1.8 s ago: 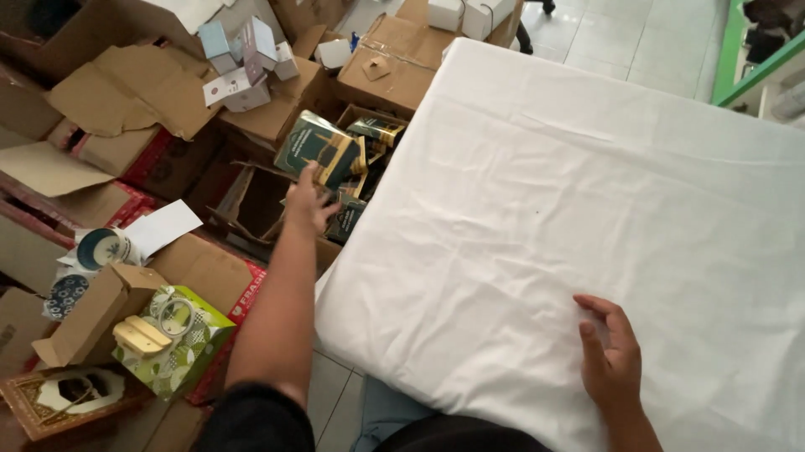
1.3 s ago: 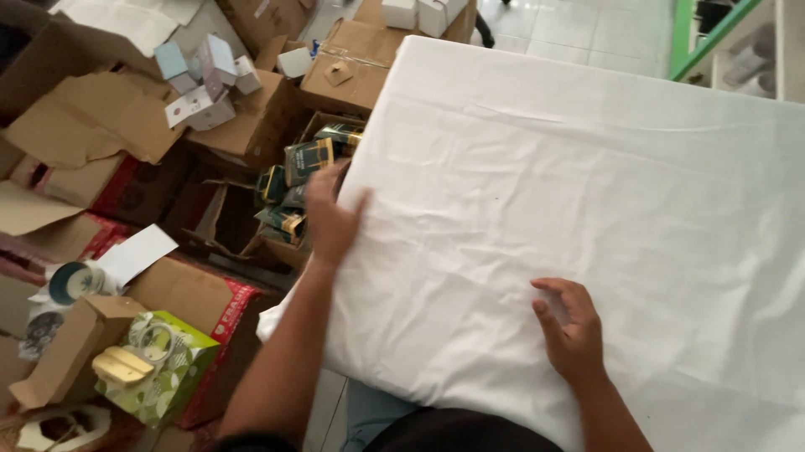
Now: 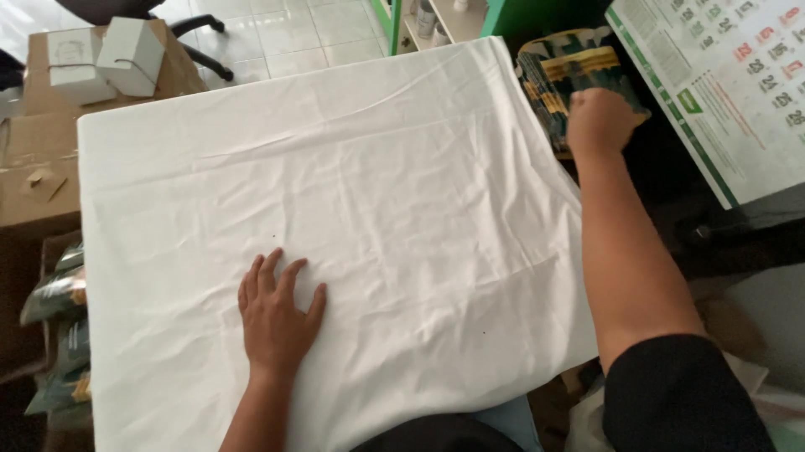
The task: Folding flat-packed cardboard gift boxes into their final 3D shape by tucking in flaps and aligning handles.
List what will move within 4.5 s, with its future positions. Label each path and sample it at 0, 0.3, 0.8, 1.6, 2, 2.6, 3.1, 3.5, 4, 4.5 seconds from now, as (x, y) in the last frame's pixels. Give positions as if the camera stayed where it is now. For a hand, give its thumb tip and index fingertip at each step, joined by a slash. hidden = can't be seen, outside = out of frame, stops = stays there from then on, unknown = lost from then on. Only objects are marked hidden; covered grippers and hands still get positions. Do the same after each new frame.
green and gold gift box with flaps: (586, 85) (502, 153) (321, 296) (341, 270) (333, 271) (309, 288) (325, 297) (335, 299) (336, 282) (341, 284)
left hand: (320, 287)/(302, 263) (319, 285)/(298, 254) (270, 310)/(338, 281) (347, 328)/(358, 327) (347, 328)/(353, 323) (379, 329)/(284, 316) (372, 308)/(343, 312) (353, 303)/(358, 283) (366, 353)/(330, 251) (349, 370)/(355, 268)
right hand: (579, 98)/(578, 102) (512, 158)/(508, 142) (358, 297)/(367, 291) (340, 330)/(341, 262) (333, 337)/(331, 260) (364, 314)/(347, 293) (374, 307)/(379, 305) (367, 326)/(392, 273) (387, 291)/(378, 275) (355, 321)/(347, 303)

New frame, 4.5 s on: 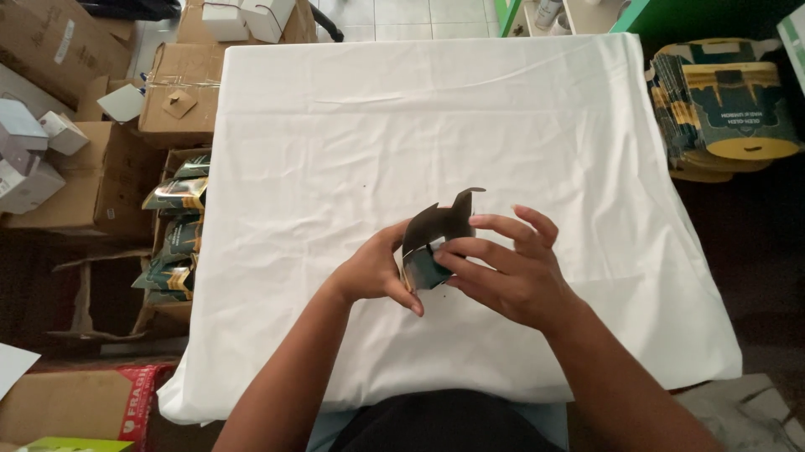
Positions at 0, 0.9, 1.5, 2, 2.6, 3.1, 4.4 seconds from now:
green and gold gift box with flaps: (436, 241) (442, 233) (443, 237) (451, 232) (439, 233) (462, 238) (475, 246)
left hand: (426, 321)/(447, 232) (423, 249)/(437, 243) (422, 240)/(427, 241) (447, 247)/(450, 247) (472, 286)/(367, 195) (477, 276)/(411, 192) (453, 255)/(456, 248)
right hand: (444, 277)/(441, 258) (472, 245)/(471, 223) (471, 250)/(471, 224) (467, 250)/(465, 252) (485, 261)/(482, 241) (503, 281)/(492, 261) (516, 285)/(497, 261)

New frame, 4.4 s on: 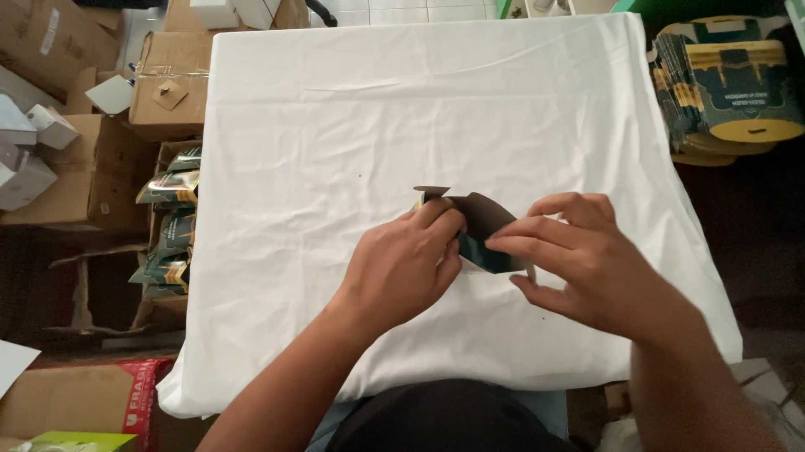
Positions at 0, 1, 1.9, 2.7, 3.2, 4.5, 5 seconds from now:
green and gold gift box with flaps: (472, 234) (476, 223) (468, 225) (460, 249) (465, 250) (456, 245) (452, 241)
left hand: (449, 243)/(452, 236) (468, 246)/(478, 242) (478, 268)/(460, 235) (450, 269)/(453, 271) (453, 272)/(459, 279) (461, 261)/(447, 261) (474, 285)/(464, 264)
right hand: (513, 272)/(494, 248) (501, 267)/(499, 258) (493, 267)/(486, 257) (480, 283)/(477, 250) (477, 273)/(478, 252) (477, 285)/(477, 258) (476, 288)/(482, 258)

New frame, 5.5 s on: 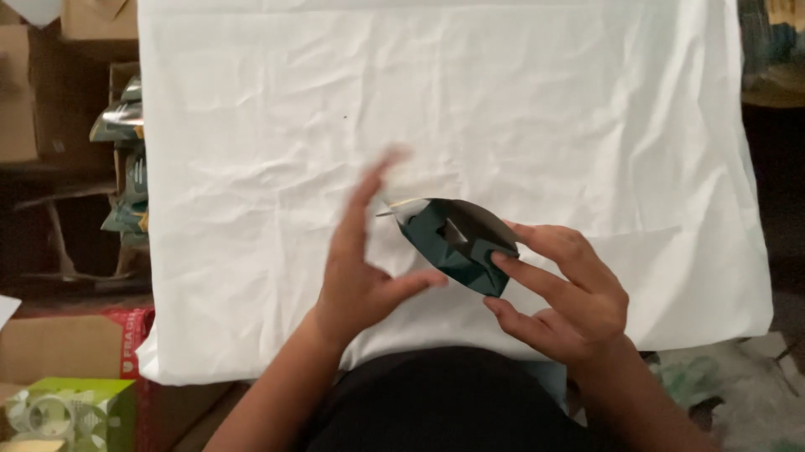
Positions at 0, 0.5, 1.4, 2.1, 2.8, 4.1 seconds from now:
green and gold gift box with flaps: (455, 244) (469, 250) (476, 242) (457, 247) (456, 249) (447, 261)
left hand: (444, 283)/(383, 172) (474, 290)/(449, 211) (468, 271)/(439, 185) (422, 272)/(421, 246) (408, 273)/(426, 237) (405, 264)/(400, 261)
right hand: (488, 286)/(501, 256) (469, 254)/(467, 237) (471, 243)/(478, 251) (441, 272)/(457, 244) (441, 285)/(450, 273) (418, 292)/(436, 277)

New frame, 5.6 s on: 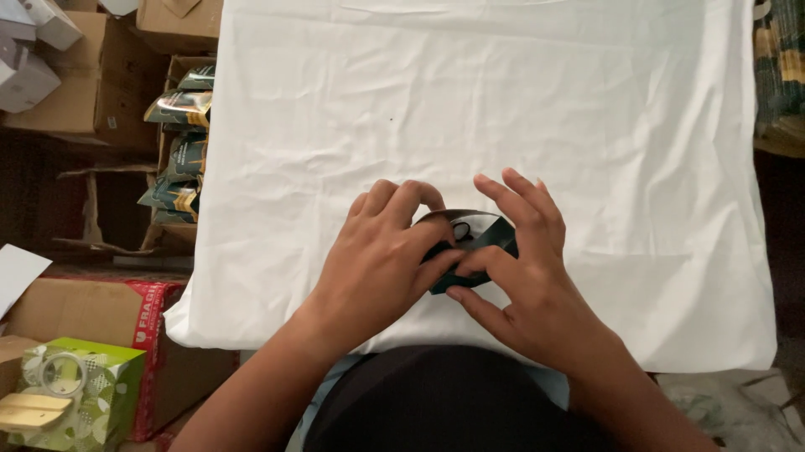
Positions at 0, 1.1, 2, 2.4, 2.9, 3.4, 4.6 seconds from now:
green and gold gift box with flaps: (468, 249) (455, 244) (463, 235) (481, 225) (492, 292) (493, 266) (461, 239)
left hand: (457, 248)/(442, 242) (444, 258)/(441, 246) (451, 261)/(453, 249) (464, 263)/(465, 209) (447, 326)/(459, 284) (461, 284)/(479, 220) (451, 239)/(443, 168)
right hand: (447, 284)/(463, 275) (457, 259)/(460, 261) (454, 268)/(459, 255) (502, 249)/(507, 214) (541, 331)/(535, 285) (532, 298)/(544, 233) (453, 290)/(481, 245)

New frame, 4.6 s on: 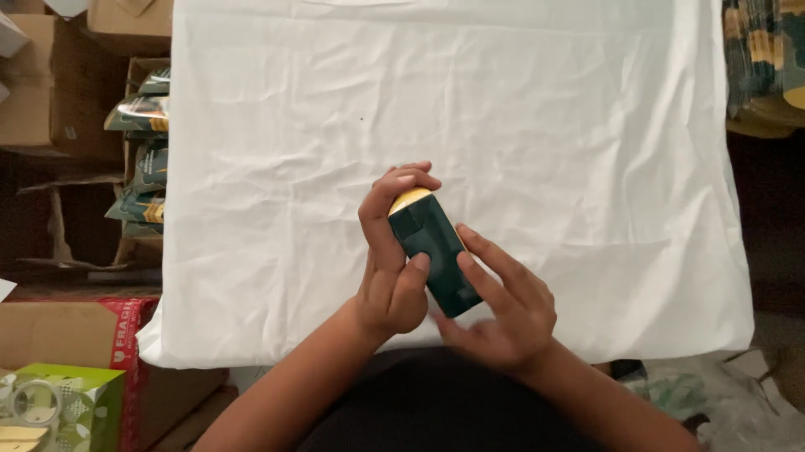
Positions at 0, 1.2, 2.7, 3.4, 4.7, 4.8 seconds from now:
green and gold gift box with flaps: (434, 251) (442, 258) (444, 265) (441, 238) (457, 157) (435, 141)
left hand: (422, 253)/(410, 178) (467, 326)/(443, 217) (472, 314)/(456, 258) (480, 265)/(455, 209) (395, 112)/(399, 105) (345, 91)/(357, 104)
right hand: (429, 303)/(456, 255) (475, 276)/(503, 276) (475, 274)/(527, 208) (489, 242)/(490, 192) (511, 137)/(511, 70) (452, 178)/(500, 68)

